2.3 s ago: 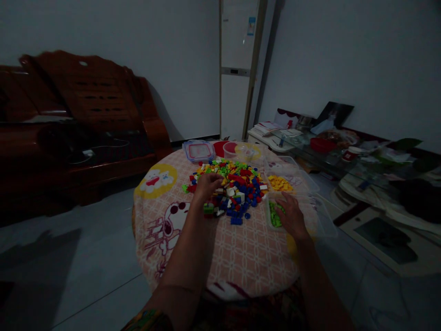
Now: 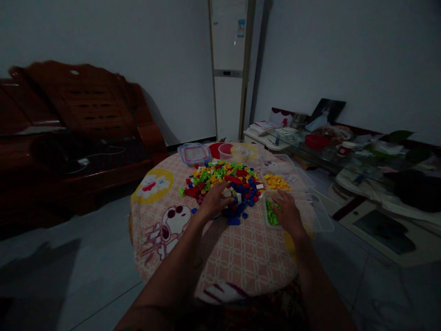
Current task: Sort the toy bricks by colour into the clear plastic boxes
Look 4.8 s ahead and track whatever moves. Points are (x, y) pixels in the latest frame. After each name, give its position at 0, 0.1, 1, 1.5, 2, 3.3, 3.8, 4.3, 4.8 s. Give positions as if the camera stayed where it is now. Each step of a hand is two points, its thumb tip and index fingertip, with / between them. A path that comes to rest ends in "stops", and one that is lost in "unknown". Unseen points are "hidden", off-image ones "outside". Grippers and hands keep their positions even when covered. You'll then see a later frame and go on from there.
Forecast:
left hand: (231, 200)/(231, 184) (221, 207)/(217, 188) (235, 185)/(234, 177) (225, 190)/(225, 190) (233, 192)/(234, 191) (260, 204)/(259, 205) (232, 185)/(236, 181) (199, 182)/(197, 180) (231, 181)/(232, 176)
right hand: (274, 205)/(270, 200) (274, 205)/(270, 201) (274, 205)/(269, 200) (274, 205)/(270, 200) (275, 203)/(271, 199) (290, 201)/(287, 197) stops

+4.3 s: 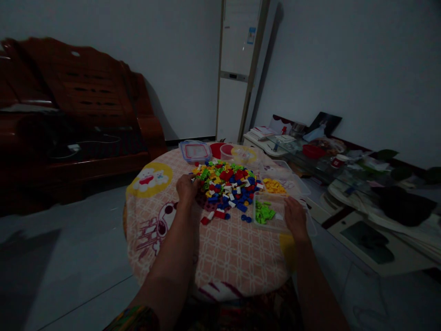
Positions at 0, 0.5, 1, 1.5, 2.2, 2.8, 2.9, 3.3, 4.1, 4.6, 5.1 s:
lime green brick: (180, 188) (180, 188) (180, 188) (199, 186) (228, 183) hidden hidden hidden hidden hidden hidden
left hand: (198, 180)/(196, 178) (232, 182)/(233, 177) (230, 184)/(234, 176) (185, 187)/(183, 188) (224, 179)/(227, 177) (257, 197)/(260, 190) (246, 189)/(249, 183) (198, 181)/(198, 176) (256, 198)/(260, 195) (216, 179)/(217, 170) (210, 179)/(208, 173)

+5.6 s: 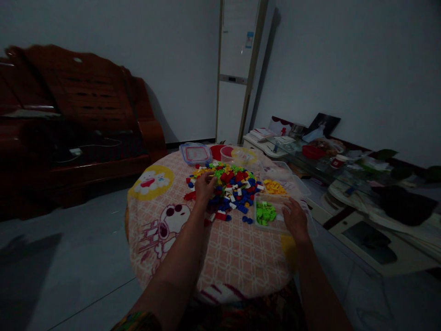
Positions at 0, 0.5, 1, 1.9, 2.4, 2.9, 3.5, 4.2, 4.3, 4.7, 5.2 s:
lime green brick: (214, 176) (258, 197) hidden hidden hidden hidden hidden hidden hidden hidden hidden
left hand: (216, 178)/(215, 174) (253, 199)/(256, 195) (232, 188)/(236, 183) (207, 193)/(207, 189) (201, 191)/(205, 188) (206, 193)/(208, 192) (212, 189)/(214, 188) (242, 193)/(247, 188) (229, 188)/(234, 184) (223, 193)/(224, 189) (235, 189)/(236, 185)

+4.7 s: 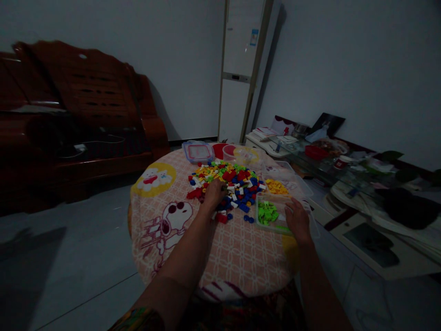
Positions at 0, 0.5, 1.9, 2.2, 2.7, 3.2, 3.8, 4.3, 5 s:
left hand: (224, 192)/(226, 188) (237, 188)/(238, 184) (224, 198)/(225, 196) (223, 199)/(225, 198) (235, 193)/(237, 190) (255, 200)/(261, 193) (241, 193)/(244, 192) (245, 194)/(245, 194) (245, 192)/(250, 191)

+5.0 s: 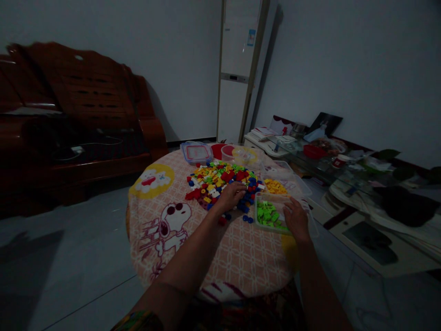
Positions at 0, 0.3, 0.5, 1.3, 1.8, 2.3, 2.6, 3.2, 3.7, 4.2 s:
left hand: (244, 192)/(249, 191) (262, 207)/(268, 206) (248, 195)/(253, 192) (221, 188)/(222, 183) (220, 187)/(222, 187) (220, 190)/(222, 184) (221, 189)/(222, 185) (221, 186)/(221, 188) (223, 190)/(223, 182) (225, 179)/(224, 185)

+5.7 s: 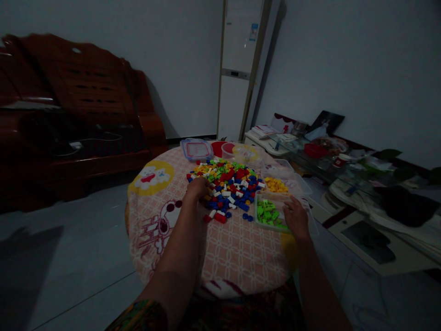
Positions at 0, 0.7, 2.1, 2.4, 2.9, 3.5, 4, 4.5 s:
small yellow brick: hidden hidden hidden (210, 184) (268, 180) hidden hidden hidden
left hand: (208, 193)/(209, 190) (253, 186)/(256, 184) (204, 193)/(204, 188) (208, 184)/(209, 184) (266, 187)/(269, 180) (209, 191)/(210, 192) (210, 199)/(207, 199) (221, 189)/(219, 188)

